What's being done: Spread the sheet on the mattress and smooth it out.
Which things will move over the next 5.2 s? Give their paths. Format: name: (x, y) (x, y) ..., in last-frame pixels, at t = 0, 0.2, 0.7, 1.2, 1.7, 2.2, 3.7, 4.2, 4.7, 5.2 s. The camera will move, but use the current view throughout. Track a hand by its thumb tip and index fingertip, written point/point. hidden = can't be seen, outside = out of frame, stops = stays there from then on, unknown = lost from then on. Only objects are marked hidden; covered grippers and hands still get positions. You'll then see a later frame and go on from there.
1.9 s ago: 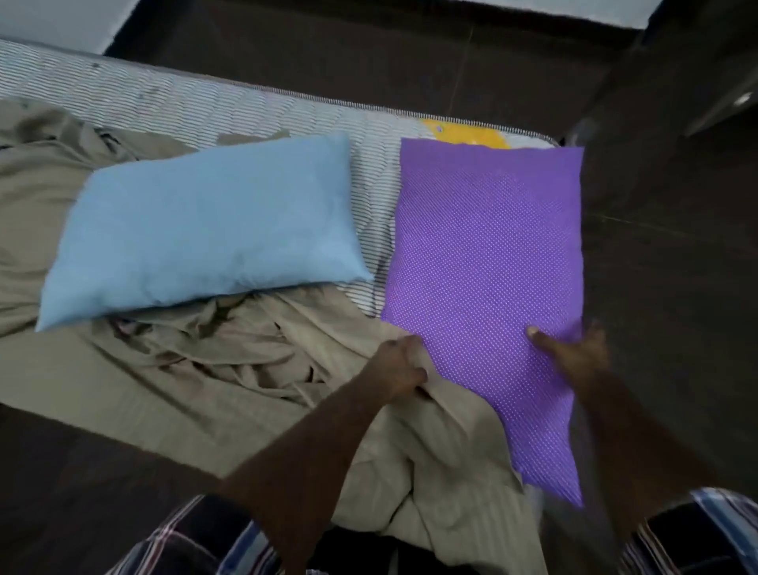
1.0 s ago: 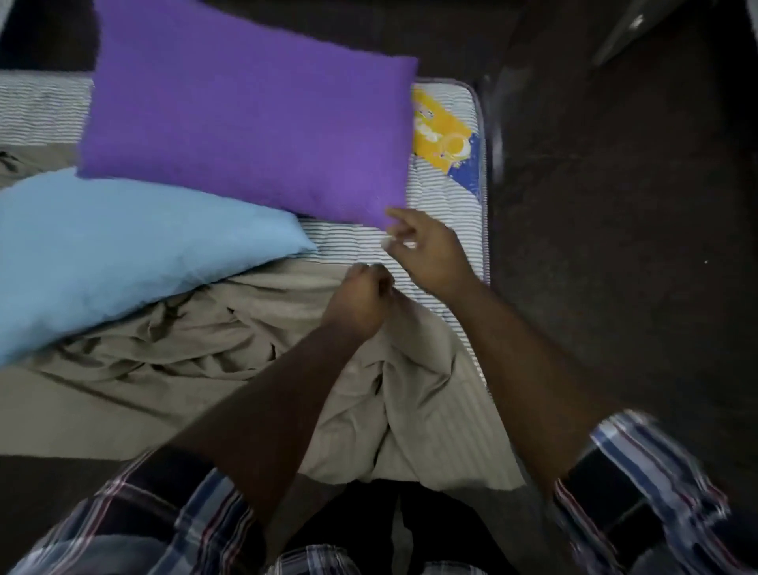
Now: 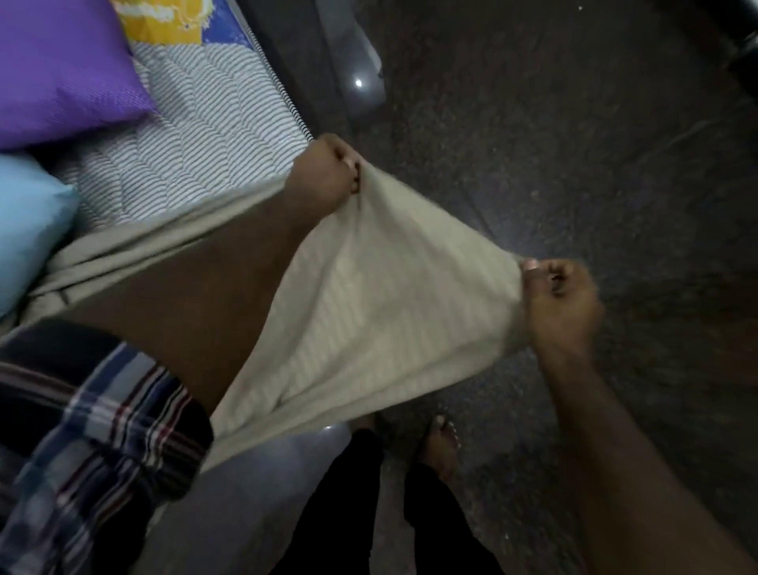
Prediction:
beige striped bed sheet: (355, 302) (330, 315) (278, 318) (264, 277) (252, 231) (245, 263) (252, 360) (233, 334) (232, 336) (227, 340)
left hand: (350, 160)/(354, 157) (339, 198)/(350, 181) (291, 214)/(284, 204) (311, 100)/(308, 87) (388, 279)/(376, 275) (402, 290)/(386, 279) (391, 374)/(403, 366) (342, 362)/(349, 340) (343, 363)/(358, 341) (328, 361)/(335, 332)
right hand: (528, 266)/(529, 274) (459, 321)/(482, 296) (387, 285)/(402, 272) (387, 279)/(394, 266) (404, 313)/(400, 306) (389, 317)/(396, 295) (399, 320)/(386, 322) (401, 315)/(386, 308) (397, 312)/(380, 301) (406, 323)/(391, 319)

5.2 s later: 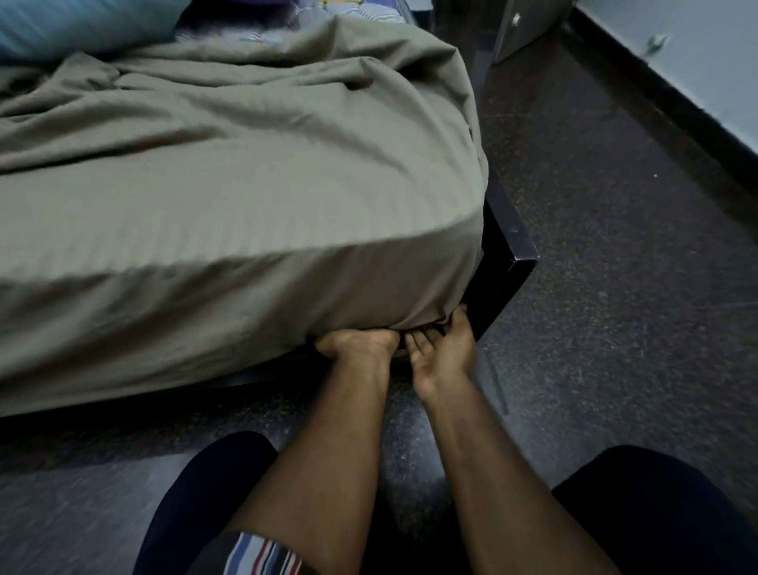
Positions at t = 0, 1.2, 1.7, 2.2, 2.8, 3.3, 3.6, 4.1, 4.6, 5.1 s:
beige striped bed sheet: (225, 202) (238, 211) (236, 208) (237, 209) (232, 213) (232, 215) (197, 222) (63, 129) stops
left hand: (326, 316)/(354, 285) (383, 338)/(392, 337) (375, 340)/(378, 352) (377, 345)/(389, 336) (339, 317)/(378, 302) (365, 337)/(372, 326) (394, 314)/(408, 329) outside outside outside
right hand: (454, 305)/(431, 301) (453, 294)/(437, 279) (458, 322)/(453, 322) (442, 309)/(439, 297) (448, 307)/(427, 300) (446, 312)/(423, 304) (413, 342)/(404, 340) outside outside outside

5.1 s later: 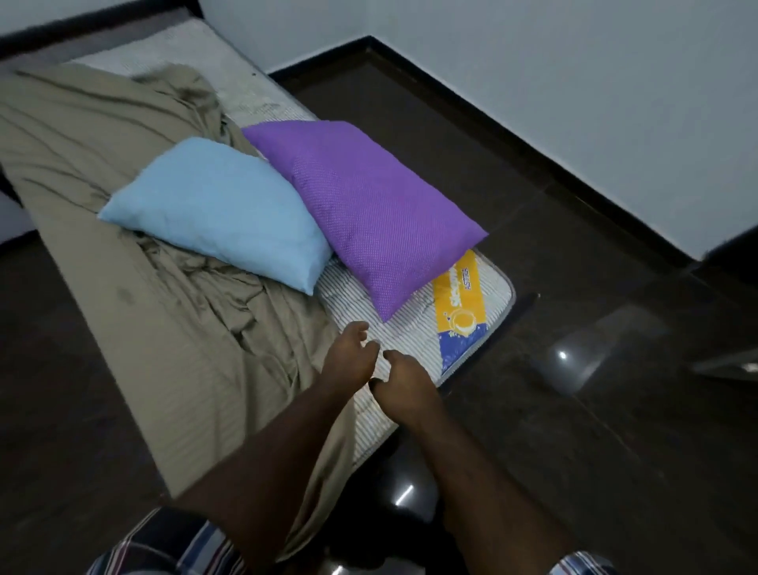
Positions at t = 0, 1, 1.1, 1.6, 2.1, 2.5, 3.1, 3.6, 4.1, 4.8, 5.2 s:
purple dotted pillow: (361, 207) (361, 186) (348, 168) (241, 177) (280, 228) stops
beige striped bed sheet: (178, 314) (178, 314) (178, 314) (178, 314) (238, 420) (248, 407) (306, 370) (363, 363) (383, 339) (393, 304) (426, 281)
left hand: (373, 344)/(367, 328) (386, 218)/(357, 215) (369, 190)/(339, 186) (285, 225)/(241, 218) (353, 336)/(335, 336) (361, 317)/(358, 314) (472, 344)/(477, 343) (522, 366)/(513, 370) (460, 287)/(454, 285) (438, 221)/(422, 242) (495, 242)/(494, 243)
right hand: (373, 382)/(385, 355) (413, 218)/(416, 211) (398, 201)/(401, 186) (321, 162)/(312, 152) (354, 262)/(351, 251) (367, 316)/(365, 314) (447, 287)/(446, 290) (532, 355)/(532, 349) (465, 281)/(462, 270) (449, 241)/(447, 245) (449, 217)/(452, 220)

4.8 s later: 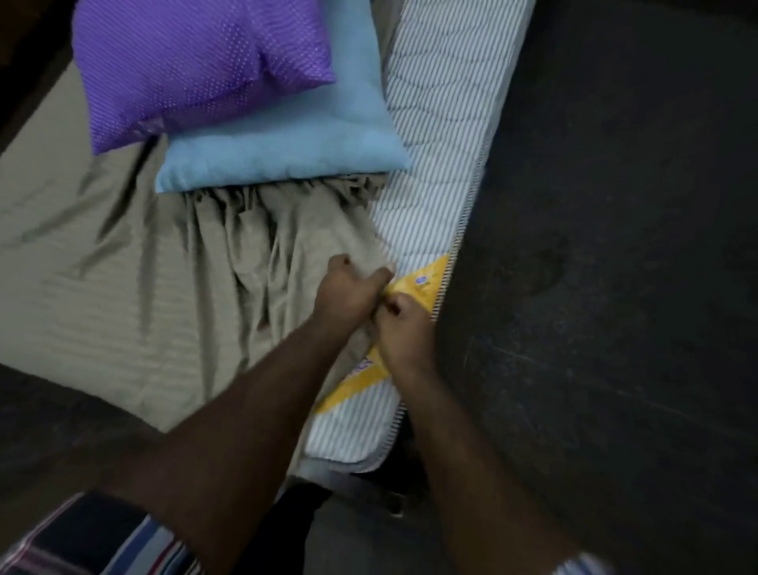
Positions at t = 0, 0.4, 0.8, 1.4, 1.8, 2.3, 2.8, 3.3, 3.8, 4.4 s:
purple dotted pillow: (195, 57) (195, 57) (195, 57) (195, 57) (195, 57) outside (182, 15) (182, 111) (164, 94) (261, 117)
light blue pillow: (302, 130) (302, 130) (302, 130) (302, 130) (302, 130) (302, 130) (302, 130) (365, 72) outside outside
beige striped bed sheet: (178, 273) (190, 295) (234, 350) (273, 355) (197, 248) stops
left hand: (392, 265)/(359, 266) (379, 388)/(385, 388) (400, 499)/(404, 511) (449, 547)/(428, 527) (443, 373)/(396, 361) (304, 61)/(313, 133) (160, 113)/(124, 106) (289, 132)/(291, 176) (253, 112)/(247, 161) outside
right hand: (378, 306)/(372, 308) (402, 277)/(400, 286) (471, 324)/(463, 328) (517, 408)/(527, 375) (444, 348)/(445, 300) outside outside (391, 25)/(434, 35) outside outside

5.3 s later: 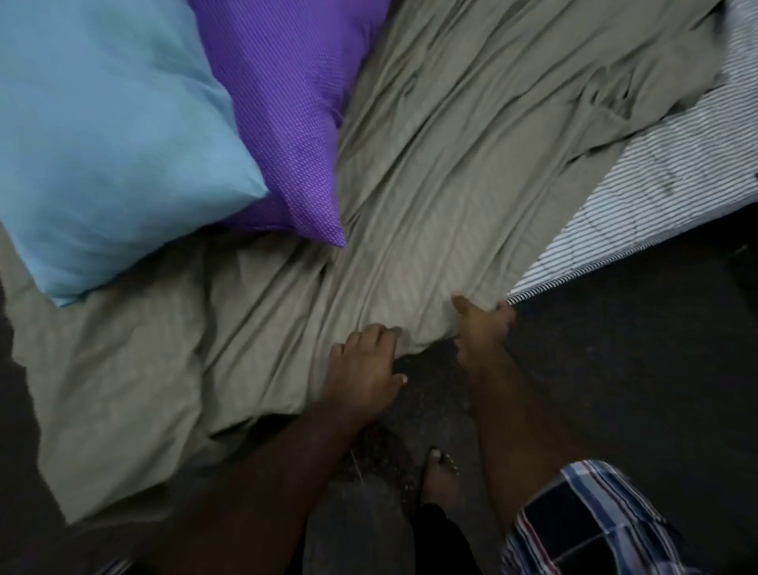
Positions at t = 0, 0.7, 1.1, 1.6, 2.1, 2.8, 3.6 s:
beige striped bed sheet: (415, 202) (475, 251) (432, 263) (326, 303) (253, 326) (255, 362) (190, 366)
left hand: (407, 372)/(396, 323) (576, 449)/(567, 422) (305, 426)/(314, 433) (274, 441)/(281, 449) (111, 466)/(137, 469) (81, 560)/(84, 559) (39, 550)/(65, 519)
right hand: (452, 296)/(486, 305) (633, 419)/(649, 423) (384, 384)/(379, 394) (459, 368)/(448, 381) (283, 383)/(285, 400) (205, 547)/(200, 554) (143, 515)/(148, 501)

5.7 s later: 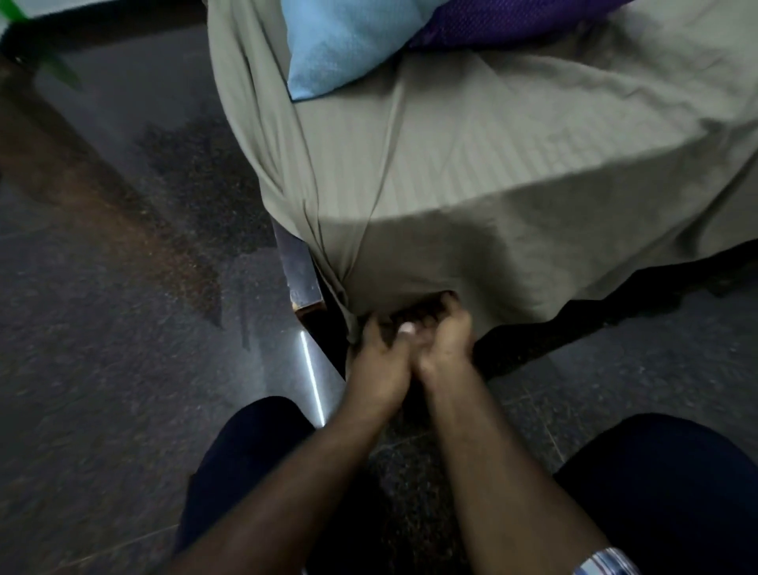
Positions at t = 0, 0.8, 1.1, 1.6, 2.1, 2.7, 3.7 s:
beige striped bed sheet: (486, 166) (520, 143) (517, 147) (520, 149) (521, 142) (514, 148) outside
left hand: (412, 320)/(397, 309) (354, 291)/(372, 264) (364, 282)/(379, 255) (376, 307)/(384, 289) (382, 290)/(391, 275) (368, 302)/(375, 275) (695, 9)/(539, 33)
right hand: (436, 294)/(417, 289) (472, 265)/(438, 282) (481, 259)/(440, 263) (503, 250)/(438, 242) (499, 245)/(439, 243) (481, 265)/(446, 267) outside

